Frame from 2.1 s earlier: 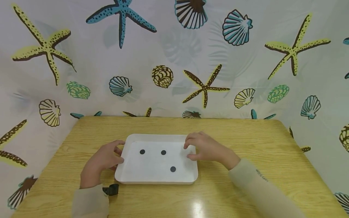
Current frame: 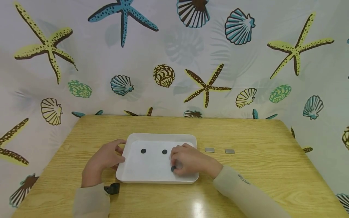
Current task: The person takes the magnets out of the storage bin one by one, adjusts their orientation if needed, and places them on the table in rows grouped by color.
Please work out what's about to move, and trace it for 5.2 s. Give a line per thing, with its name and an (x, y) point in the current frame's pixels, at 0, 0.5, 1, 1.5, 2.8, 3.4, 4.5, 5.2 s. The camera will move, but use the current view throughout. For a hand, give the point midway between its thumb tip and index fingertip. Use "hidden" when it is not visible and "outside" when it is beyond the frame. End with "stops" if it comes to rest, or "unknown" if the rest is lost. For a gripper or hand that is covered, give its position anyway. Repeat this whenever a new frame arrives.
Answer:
round black magnet: (173, 168) (175, 159) (176, 156) (183, 154) (207, 155) (209, 162) (209, 166) (209, 166)
right hand: (166, 162) (167, 155) (169, 151) (175, 150) (196, 151) (198, 158) (197, 156) (187, 148)

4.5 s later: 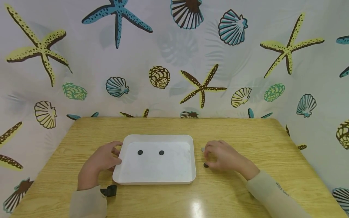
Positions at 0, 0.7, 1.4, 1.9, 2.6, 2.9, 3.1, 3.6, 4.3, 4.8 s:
right hand: (194, 156) (184, 148) (171, 144) (163, 143) (156, 146) (154, 148) (154, 149) (153, 150) (154, 151) (155, 153)

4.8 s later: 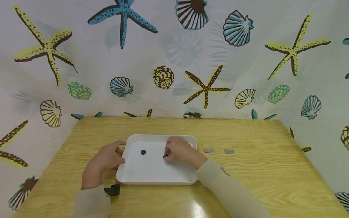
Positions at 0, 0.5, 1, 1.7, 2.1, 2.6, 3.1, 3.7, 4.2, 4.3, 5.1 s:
round black magnet: (165, 156) (164, 155) (165, 152) (172, 148) (178, 146) (189, 146) (202, 148) (216, 151) (221, 157) (221, 158) (223, 164)
right hand: (158, 153) (157, 151) (158, 148) (165, 145) (170, 143) (180, 143) (191, 145) (204, 149) (208, 154) (208, 155) (210, 161)

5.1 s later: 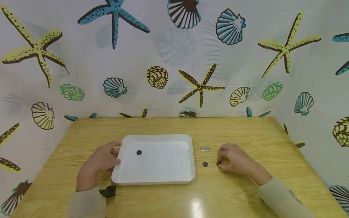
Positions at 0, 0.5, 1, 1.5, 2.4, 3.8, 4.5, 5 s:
right hand: (205, 159) (206, 159) (204, 147) (191, 141) (160, 136) (136, 142) (133, 147) (134, 149)

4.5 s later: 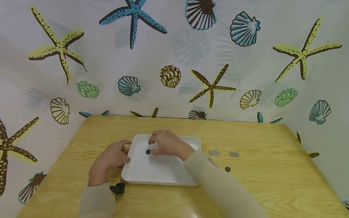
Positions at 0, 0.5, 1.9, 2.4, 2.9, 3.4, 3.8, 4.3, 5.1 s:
round black magnet: (148, 152) (149, 150) (152, 152) (154, 147) (160, 143) (171, 141) (187, 139) (200, 139) (218, 143)
right hand: (144, 145) (144, 147) (146, 149) (148, 145) (154, 141) (164, 138) (178, 137) (190, 137) (207, 141)

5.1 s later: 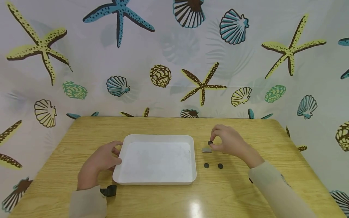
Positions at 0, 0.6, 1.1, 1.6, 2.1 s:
round black magnet: (210, 143) (224, 149) (233, 154) (235, 160) (234, 164)
right hand: (199, 141) (211, 146) (219, 151) (221, 157) (220, 161)

